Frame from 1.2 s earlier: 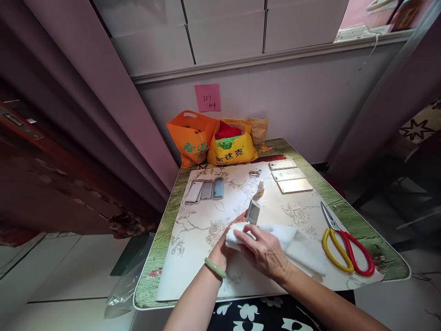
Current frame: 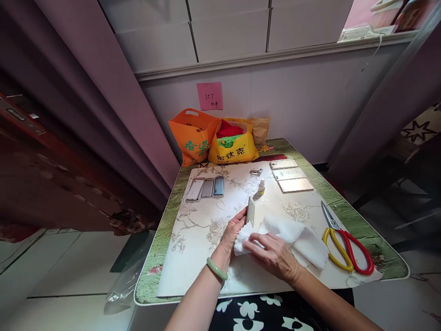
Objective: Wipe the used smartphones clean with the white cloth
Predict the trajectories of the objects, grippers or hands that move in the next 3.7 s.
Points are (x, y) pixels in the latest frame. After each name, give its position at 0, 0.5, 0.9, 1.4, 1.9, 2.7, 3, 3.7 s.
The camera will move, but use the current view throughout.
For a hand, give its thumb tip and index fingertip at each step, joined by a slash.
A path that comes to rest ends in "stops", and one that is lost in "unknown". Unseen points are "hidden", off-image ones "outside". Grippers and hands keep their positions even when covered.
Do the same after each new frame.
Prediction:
white smartphone with black screen: (249, 219) (247, 218) (249, 231) (247, 225) (242, 222) (247, 222) (247, 224) (247, 220)
white cloth: (284, 235) (269, 227) (272, 222) (279, 230) (291, 231) (292, 234) (285, 225) (292, 232)
left hand: (249, 218)/(251, 208) (240, 212)/(247, 206) (246, 227)/(254, 216) (241, 221)/(245, 215) (237, 214)/(241, 213) (244, 215)/(248, 212) (244, 216)/(247, 210) (242, 212)/(250, 213)
right hand: (251, 247)/(244, 242) (266, 230)/(261, 221) (260, 203)/(256, 203) (270, 209)/(264, 209) (247, 217)/(244, 208) (256, 236)/(252, 224) (285, 208)/(283, 203) (250, 234)/(247, 229)

